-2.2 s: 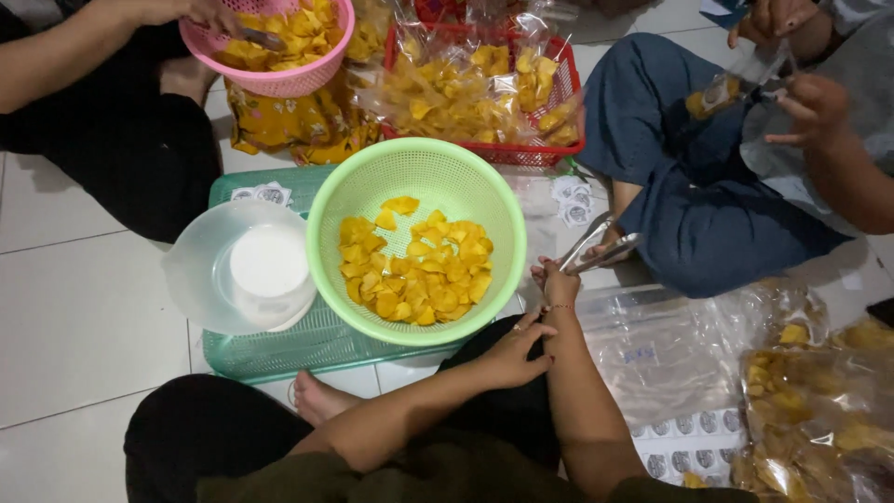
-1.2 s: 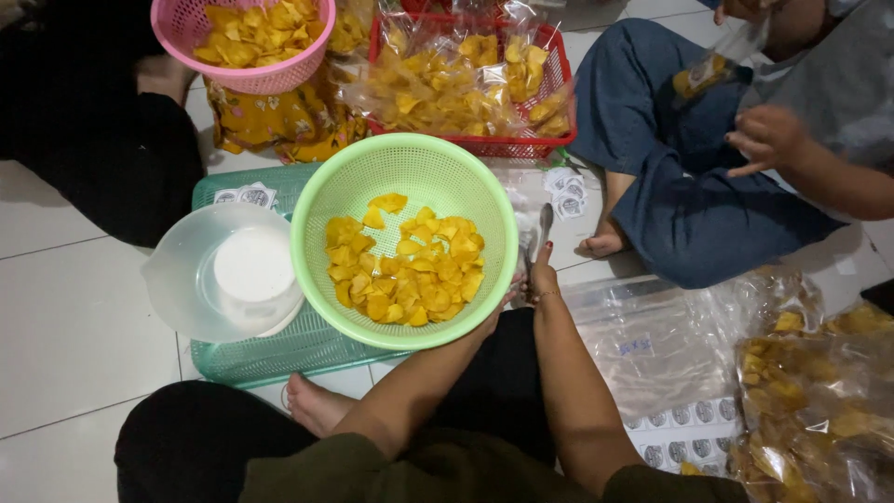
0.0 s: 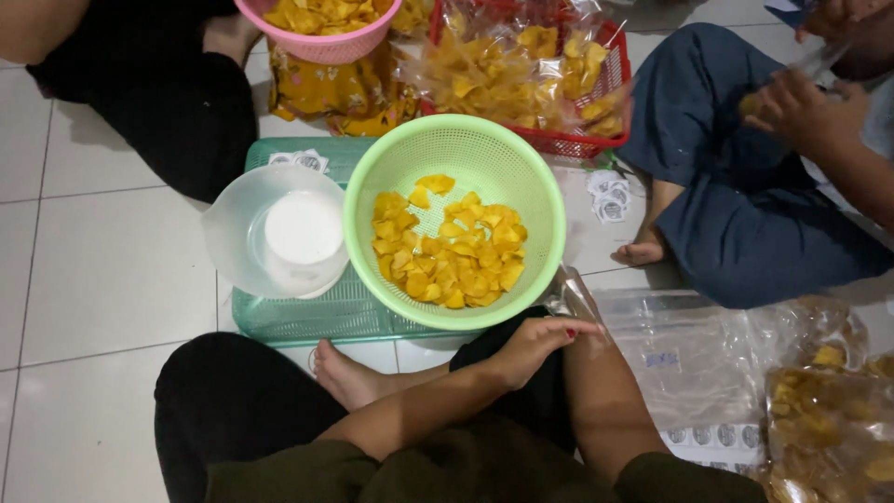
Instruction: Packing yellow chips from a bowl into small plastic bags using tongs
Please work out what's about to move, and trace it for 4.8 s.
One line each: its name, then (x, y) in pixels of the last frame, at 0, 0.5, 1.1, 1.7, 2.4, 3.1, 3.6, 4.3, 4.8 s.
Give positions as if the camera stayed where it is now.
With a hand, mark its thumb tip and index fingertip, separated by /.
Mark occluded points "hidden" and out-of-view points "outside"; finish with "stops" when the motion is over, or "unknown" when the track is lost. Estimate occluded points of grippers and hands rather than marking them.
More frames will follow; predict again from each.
metal tongs: hidden hidden (574, 259) (561, 303) (550, 297) (540, 297) (534, 299) (495, 342) (496, 329)
small clear plastic bag: (576, 300) (558, 327) (466, 280) (468, 292) (443, 269) (467, 268) (455, 273) (437, 267) (444, 272)
left hand: (578, 338)/(600, 323) (548, 359)/(535, 349) (430, 299)/(402, 296) (450, 340)/(450, 272) (415, 303)/(427, 243) (467, 310)/(466, 302) (480, 322)/(479, 309) (468, 304)/(439, 328) (475, 323)/(471, 289)
right hand: (552, 277)/(542, 304) (552, 248)/(543, 276) (577, 270)/(590, 287) (515, 320)/(523, 287) (513, 314)/(513, 294) (500, 313)/(506, 292) (499, 309)/(502, 290) (467, 314)/(480, 291) (494, 297)/(494, 283)

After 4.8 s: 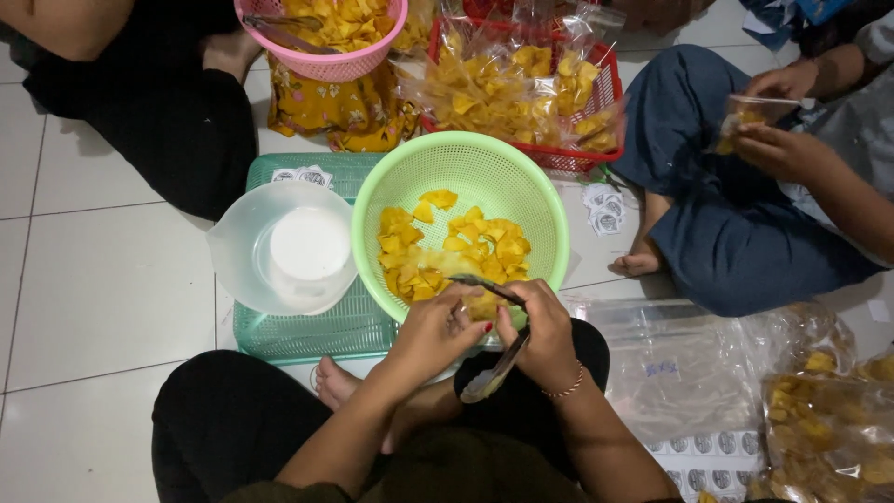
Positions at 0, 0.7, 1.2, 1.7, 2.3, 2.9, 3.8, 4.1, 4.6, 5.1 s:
metal tongs: (506, 335) (501, 336) (499, 335) (518, 364) (493, 345) (480, 364) (477, 352) (483, 333) (514, 302) (518, 313)
small clear plastic bag: (454, 279) (466, 273) (469, 279) (448, 291) (416, 283) (417, 283) (414, 270) (412, 272) (411, 290) (425, 293)
left hand: (484, 330)/(479, 297) (480, 314)/(461, 322) (488, 342)/(483, 298) (441, 276)/(444, 248) (394, 285)/(358, 227) (425, 306)/(386, 239) (439, 309)/(406, 246) (432, 299)/(389, 248) (426, 321)/(359, 267) (430, 310)/(409, 246)
right hand: (503, 304)/(504, 290) (491, 307)/(497, 294) (498, 301)/(498, 290) (497, 322)/(490, 314) (477, 326)/(484, 302) (460, 332)/(469, 314) (462, 323)/(468, 306) (468, 323)/(483, 298) (481, 334)/(465, 310) (477, 350)/(474, 336)

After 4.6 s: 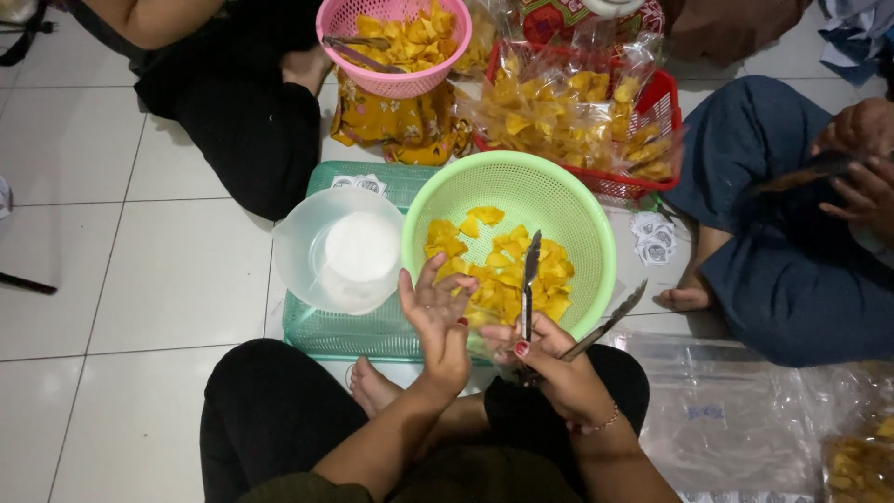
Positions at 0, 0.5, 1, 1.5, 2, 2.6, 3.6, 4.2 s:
metal tongs: (553, 319) (559, 328) (570, 314) (577, 319) (586, 326) (579, 318) (573, 322) (563, 233)
small clear plastic bag: (454, 296) (468, 300) (475, 301) (469, 297) (472, 312) (477, 306) (451, 302) (409, 297)
left hand: (466, 328)/(408, 269) (472, 317)/(457, 253) (484, 309)/(495, 264) (464, 304)/(476, 250) (491, 328)/(479, 263) (485, 315)/(482, 264) (429, 281)/(431, 255) (367, 262)/(378, 243)
right hand: (519, 346)/(504, 322) (515, 361)/(512, 347) (540, 345)/(525, 332) (543, 351)/(528, 348) (539, 368)/(531, 357) (555, 348)/(543, 339) (550, 355)/(540, 351) (572, 243)/(569, 243)

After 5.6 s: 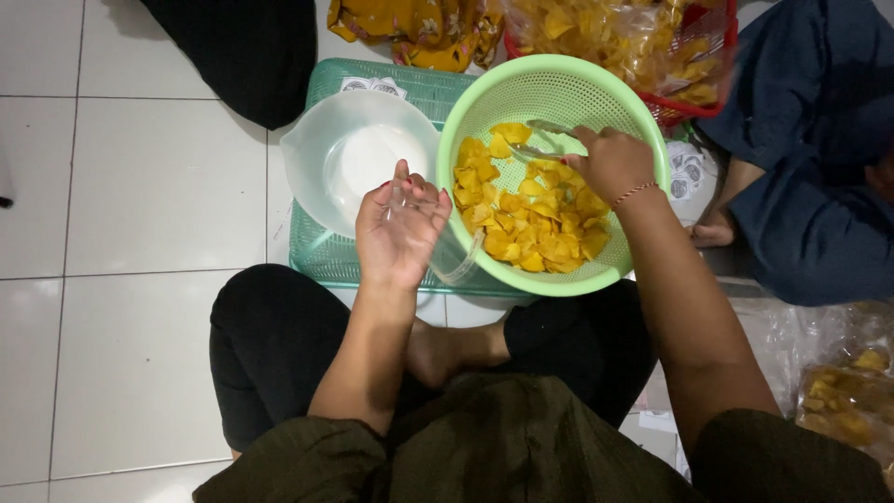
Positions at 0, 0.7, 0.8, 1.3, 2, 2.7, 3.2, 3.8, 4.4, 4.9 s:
metal tongs: (562, 145) (585, 170) (590, 176) (556, 240) (574, 210) (555, 231) (559, 207) (587, 207) (571, 186) (604, 172)
small clear plastic bag: (430, 228) (428, 227) (426, 222) (429, 218) (416, 209) (450, 216) (455, 218) (455, 222) stops
yellow chip: (511, 133) (535, 143) (539, 146) (483, 219) (387, 193) (426, 202) (427, 203) stops
left hand: (387, 186)/(400, 165) (377, 181)/(387, 160) (372, 184)/(381, 162) (377, 184)/(387, 166) (354, 178)/(367, 156) (405, 182)/(413, 166) (407, 182)/(415, 167) (410, 181)/(417, 165) stops
right hand: (571, 157)/(577, 134) (602, 187)/(602, 163) (610, 197)/(607, 168) (582, 271)/(580, 227) (588, 241)/(594, 208) (570, 252)/(580, 207) (562, 237)/(586, 188) (603, 245)/(611, 196) (581, 205)/(589, 194) (616, 192)/(626, 193)

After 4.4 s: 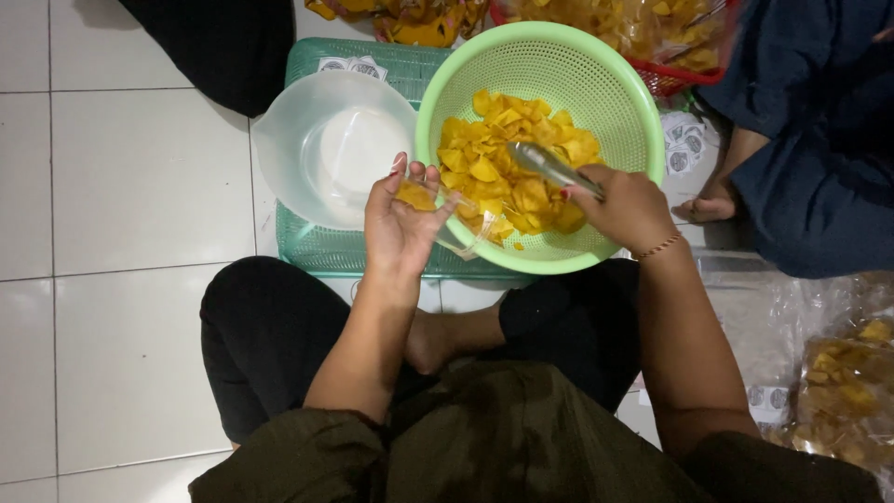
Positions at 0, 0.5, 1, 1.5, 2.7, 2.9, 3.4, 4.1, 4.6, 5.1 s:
metal tongs: (559, 170) (593, 155) (601, 155) (581, 249) (597, 177) (589, 173) (607, 222) (547, 233) (549, 168) (561, 189)
yellow chip: hidden hidden (573, 144) (498, 241) (426, 210) (427, 209) (425, 206) hidden hidden hidden
yellow chip: hidden hidden hidden hidden hidden (556, 171) (524, 198) (437, 210) stops
right hand: (569, 190)/(578, 179) (606, 175)/(617, 176) (618, 177)/(622, 172) (623, 269)/(606, 254) (608, 197)/(620, 199) (604, 193)/(614, 194) (633, 244)/(621, 220) (579, 259)/(565, 231) (560, 191)/(582, 184) (579, 216)/(585, 197)

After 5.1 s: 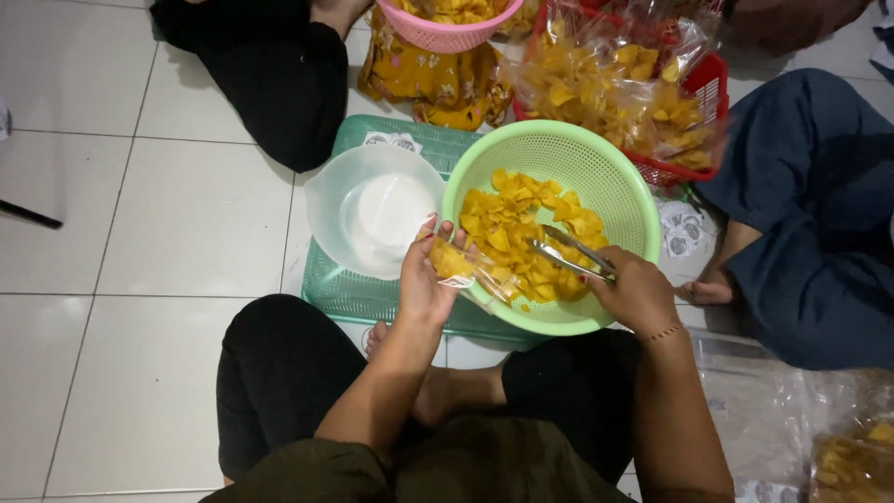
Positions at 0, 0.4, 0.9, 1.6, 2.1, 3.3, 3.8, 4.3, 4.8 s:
metal tongs: (576, 253) (585, 252) (566, 261) (564, 262) (575, 264) (582, 254) (605, 286) (550, 304) (559, 310)
yellow chip: hidden hidden hidden hidden (528, 232) (530, 234) (537, 246) (481, 262) (478, 267)
left hand: (430, 237)/(431, 219) (430, 237)/(431, 220) (431, 238)/(434, 220) (432, 237)/(433, 219) (431, 238)/(432, 218) (432, 228)/(435, 206) (429, 230)/(431, 204) (452, 239)/(460, 218) (446, 237)/(452, 209)
right hand: (591, 280)/(598, 262) (599, 287)/(614, 262) (576, 285)/(587, 270) (577, 285)/(579, 276) (590, 285)/(587, 270) (598, 269)/(599, 271) (633, 313)/(615, 292) (580, 325)/(559, 300) (582, 334)/(566, 301)

